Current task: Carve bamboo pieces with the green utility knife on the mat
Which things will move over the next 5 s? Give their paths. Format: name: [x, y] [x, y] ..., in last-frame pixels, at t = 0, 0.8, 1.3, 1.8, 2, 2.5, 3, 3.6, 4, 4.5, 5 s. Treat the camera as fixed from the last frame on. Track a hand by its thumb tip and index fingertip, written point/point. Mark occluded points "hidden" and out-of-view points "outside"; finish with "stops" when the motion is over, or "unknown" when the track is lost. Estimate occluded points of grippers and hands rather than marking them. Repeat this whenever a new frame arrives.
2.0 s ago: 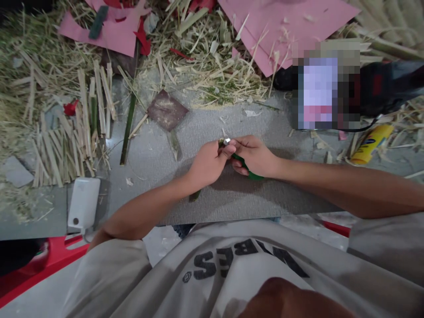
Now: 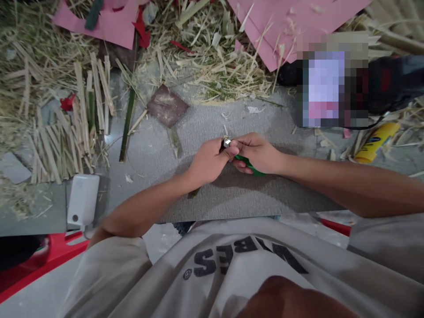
green utility knife: [245, 161] [252, 157] [243, 158] [251, 156] [245, 160] [248, 155] [246, 157] [251, 157] [244, 153] [250, 155] [245, 150]
short bamboo strip, green with a pale inner side: [207, 168] [208, 168] [209, 166] [208, 166] [208, 166] [209, 164] [208, 166] [210, 165] [209, 165] [209, 164] [213, 162]
left hand: [243, 141]/[225, 158] [247, 145]/[233, 163] [245, 140]/[221, 157] [248, 145]/[232, 161] [245, 142]/[228, 159] [250, 145]/[228, 159] [242, 141]/[229, 157] [250, 147]/[230, 161] [240, 137]/[225, 155] [246, 144]/[230, 160] [228, 124]/[221, 148]
right hand: [221, 144]/[236, 157] [225, 150]/[238, 161] [227, 136]/[237, 153] [224, 147]/[238, 160] [221, 141]/[237, 156] [226, 145]/[237, 158] [224, 136]/[236, 153] [223, 148]/[237, 159] [224, 134]/[234, 151] [226, 147]/[237, 158] [232, 125]/[235, 143]

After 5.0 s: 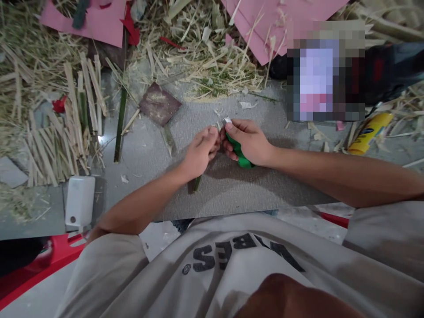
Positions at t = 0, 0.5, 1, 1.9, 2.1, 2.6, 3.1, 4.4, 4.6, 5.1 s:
green utility knife: [237, 146] [239, 143] [238, 140] [239, 141] [239, 140] [243, 139] [245, 134] [246, 139] [247, 139] [244, 142]
short bamboo strip, green with a pale inner side: [205, 159] [210, 157] [209, 157] [212, 157] [211, 156] [223, 156] [224, 146] [228, 133] stops
left hand: [218, 120]/[214, 145] [225, 129]/[216, 140] [218, 127]/[220, 143] [217, 128]/[212, 139] [214, 127]/[210, 138] [220, 140]/[217, 146] [208, 130]/[210, 121] [219, 148]/[219, 153] [218, 146]/[218, 151] [219, 146]/[217, 150]
right hand: [222, 122]/[227, 140] [220, 125]/[228, 134] [222, 130]/[225, 130] [219, 130]/[226, 132] [216, 126]/[229, 130] [220, 115]/[237, 127] [226, 108]/[240, 123] [233, 113]/[226, 123] [232, 113]/[226, 124] [229, 116]/[226, 126]

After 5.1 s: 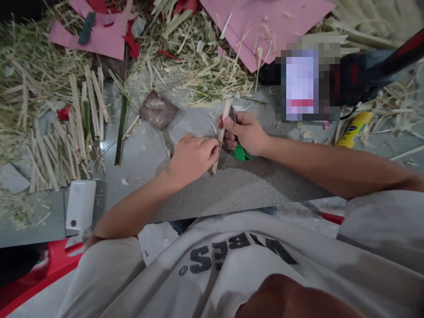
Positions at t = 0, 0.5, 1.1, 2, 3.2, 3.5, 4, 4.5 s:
right hand: [222, 118]/[221, 128] [220, 120]/[221, 131] [220, 121]/[220, 131] [217, 127]/[218, 135] [216, 120]/[220, 134] stops

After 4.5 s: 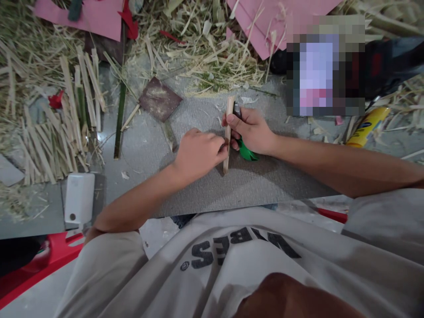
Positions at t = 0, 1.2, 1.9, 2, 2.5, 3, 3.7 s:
green utility knife: [241, 138] [243, 137] [242, 136] [243, 136] [243, 138] [243, 136] [248, 129]
short bamboo strip, green with a pale inner side: [228, 133] [228, 132] [228, 133] [228, 133] [229, 132] [227, 134] [234, 122]
left hand: [223, 145]/[216, 150] [222, 142]/[218, 149] [219, 140]/[217, 144] [220, 142]/[218, 146] [222, 141]/[219, 149] [214, 134]/[215, 136] [230, 155]/[230, 141]
right hand: [226, 112]/[224, 125] [226, 109]/[226, 124] [226, 110]/[225, 125] [225, 109]/[225, 125] [226, 109]/[225, 125] [225, 110]/[225, 125] [237, 96]/[231, 113]

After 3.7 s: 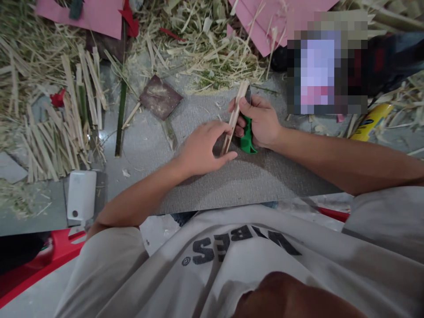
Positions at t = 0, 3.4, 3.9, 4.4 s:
short bamboo strip, green with a pale inner side: [234, 119] [201, 139] [203, 143] [201, 147]
left hand: [231, 153]/[230, 138] [201, 109]/[210, 127] [211, 115]/[208, 119] [215, 122]/[204, 120]

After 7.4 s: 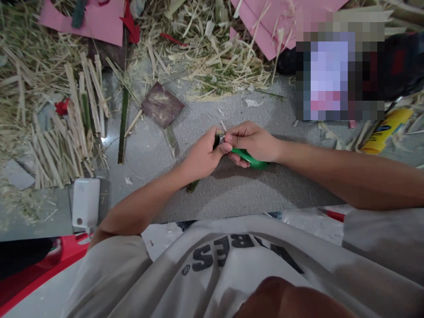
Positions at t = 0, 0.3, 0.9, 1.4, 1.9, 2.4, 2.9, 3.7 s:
left hand: [237, 142]/[219, 146] [238, 149]/[217, 143] [235, 152]/[218, 149] [237, 157]/[217, 149] [240, 154]/[218, 149] [233, 148]/[219, 151] [235, 150]/[219, 151] [236, 146]/[216, 148]

